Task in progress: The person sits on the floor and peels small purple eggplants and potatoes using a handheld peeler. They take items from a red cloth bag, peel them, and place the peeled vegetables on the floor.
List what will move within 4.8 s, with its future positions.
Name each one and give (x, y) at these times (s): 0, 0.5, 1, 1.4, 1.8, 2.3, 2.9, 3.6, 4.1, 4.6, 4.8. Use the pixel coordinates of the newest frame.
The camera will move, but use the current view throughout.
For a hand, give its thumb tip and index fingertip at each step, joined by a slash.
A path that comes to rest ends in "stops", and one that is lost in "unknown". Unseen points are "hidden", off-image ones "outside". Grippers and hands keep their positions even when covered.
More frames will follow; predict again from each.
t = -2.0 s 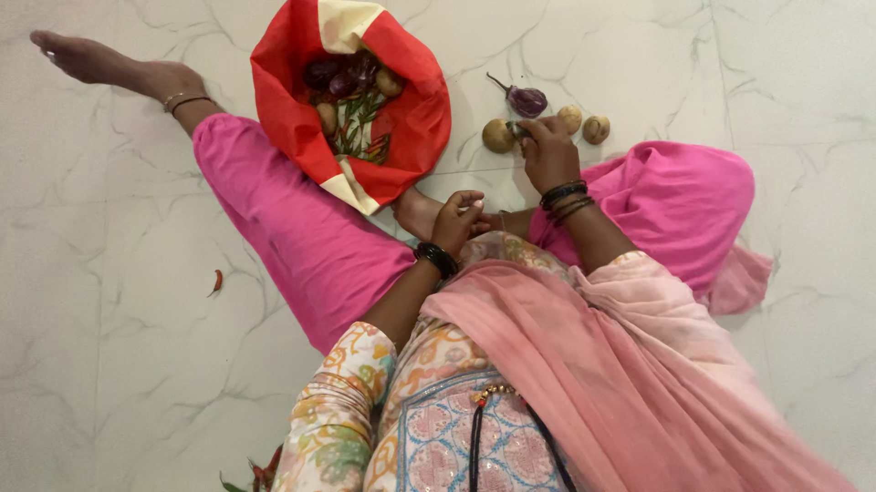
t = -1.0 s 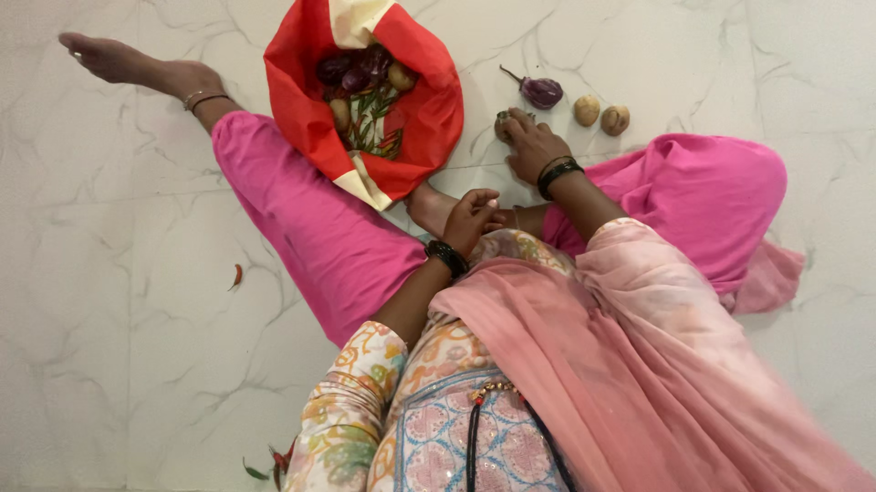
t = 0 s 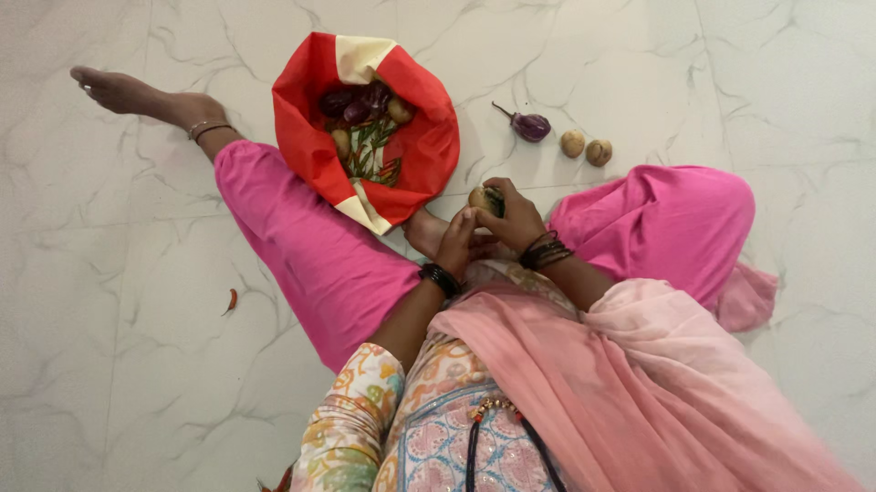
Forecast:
round brown potato: (483, 201) (478, 220) (471, 224) (487, 239) (465, 227) (486, 238) (481, 232) (475, 226) (475, 223) (479, 230) (485, 233)
small bunch of green chilies: (494, 200) (485, 216) (478, 220) (494, 219) (474, 227) (491, 213) (493, 214) (492, 209) (487, 210) (487, 216) (498, 213)
left hand: (468, 211)/(482, 207) (465, 212)/(484, 221) (455, 214)/(470, 211) (485, 229)/(491, 221) (458, 217)/(464, 212) (486, 229)/(487, 221) (480, 229)/(476, 218) (468, 221)/(469, 216) (470, 221)/(466, 211) (471, 219)/(473, 218) (485, 230)/(480, 216)
right hand: (477, 212)/(490, 187) (494, 221)/(486, 203) (491, 227)/(482, 214) (500, 218)/(491, 208) (487, 230)/(474, 217) (495, 217)/(489, 204) (494, 217)/(490, 204) (495, 218)/(488, 200) (496, 217)/(488, 205) (495, 221)/(486, 210) (501, 216)/(493, 205)

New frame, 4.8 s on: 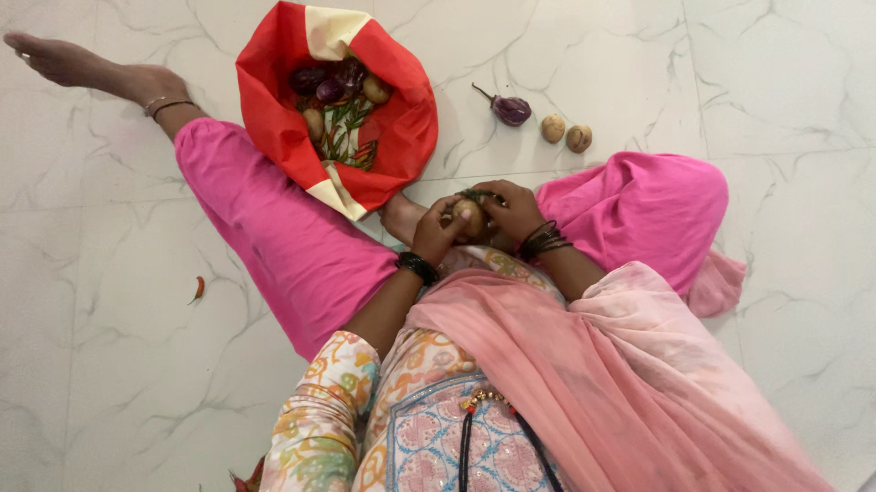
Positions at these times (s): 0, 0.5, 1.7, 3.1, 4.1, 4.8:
round brown potato: (467, 217) (441, 199) (457, 210) (461, 210) (454, 205) (451, 205)
left hand: (467, 214)/(462, 198) (445, 199)/(435, 181) (457, 204)/(454, 195) (470, 223)/(455, 191) (454, 208)/(444, 190) (438, 196)/(442, 195)

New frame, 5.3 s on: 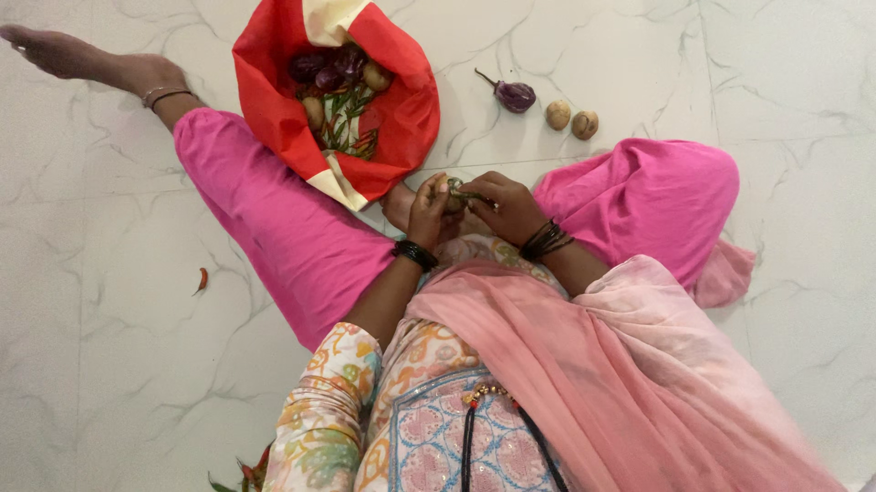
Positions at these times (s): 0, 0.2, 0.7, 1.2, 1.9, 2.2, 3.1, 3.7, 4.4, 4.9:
round brown potato: (450, 195) (458, 200) (443, 192) (457, 197) (465, 208) (456, 193) (450, 191) (452, 194) (459, 197) (449, 189)
left hand: (443, 184)/(446, 174) (451, 189)/(457, 178) (439, 183)/(439, 173) (455, 193)/(447, 181) (466, 200)/(460, 188) (445, 188)/(441, 179) (442, 186)/(440, 172) (458, 192)/(450, 176) (466, 202)/(456, 181) (452, 188)/(446, 174)

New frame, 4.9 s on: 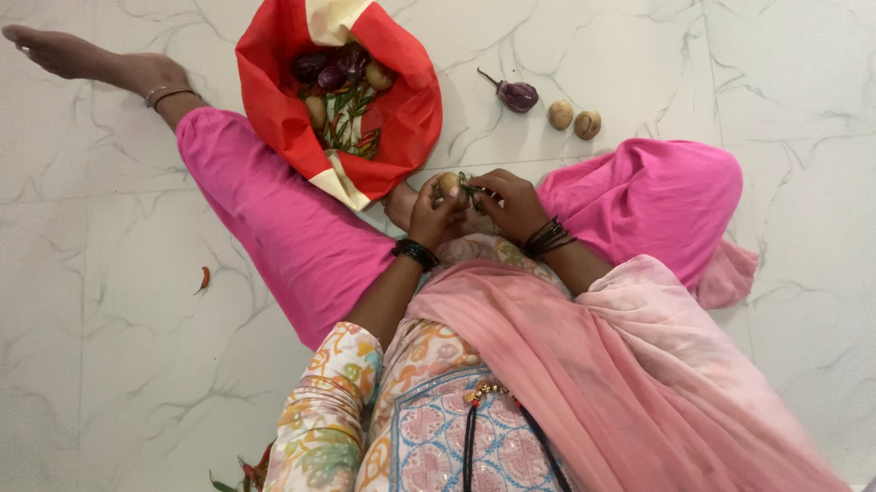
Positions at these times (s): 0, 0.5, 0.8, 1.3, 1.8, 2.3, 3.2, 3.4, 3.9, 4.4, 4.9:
round brown potato: (450, 190) (463, 193) (467, 196) (464, 193) (462, 193) (463, 194) (459, 191) (454, 189) (465, 196) (475, 204) (466, 193)
left hand: (453, 189)/(447, 175) (469, 205)/(455, 176) (473, 212)/(461, 178) (471, 207)/(455, 175) (470, 205)/(455, 175) (470, 204)/(454, 175) (468, 198)/(452, 176) (458, 191)/(451, 177) (478, 211)/(464, 180) (484, 223)/(465, 176) (473, 208)/(454, 170)

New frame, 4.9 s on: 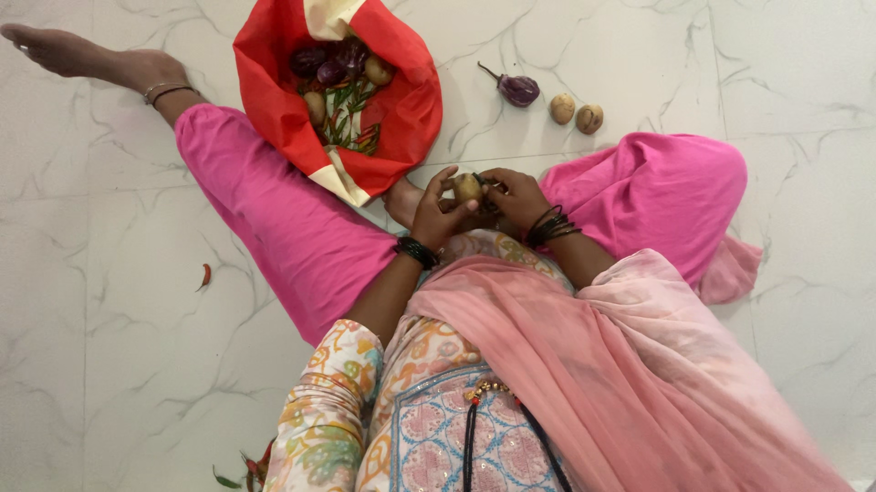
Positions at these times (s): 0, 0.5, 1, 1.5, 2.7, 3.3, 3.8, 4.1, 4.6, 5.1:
left hand: (474, 205)/(455, 167) (469, 199)/(453, 169) (467, 197)/(452, 170) (469, 197)/(453, 171) (450, 187)/(450, 168) (459, 186)/(458, 175) (464, 194)/(460, 174) (459, 189)/(459, 175) (463, 192)/(463, 178) (467, 195)/(463, 178)

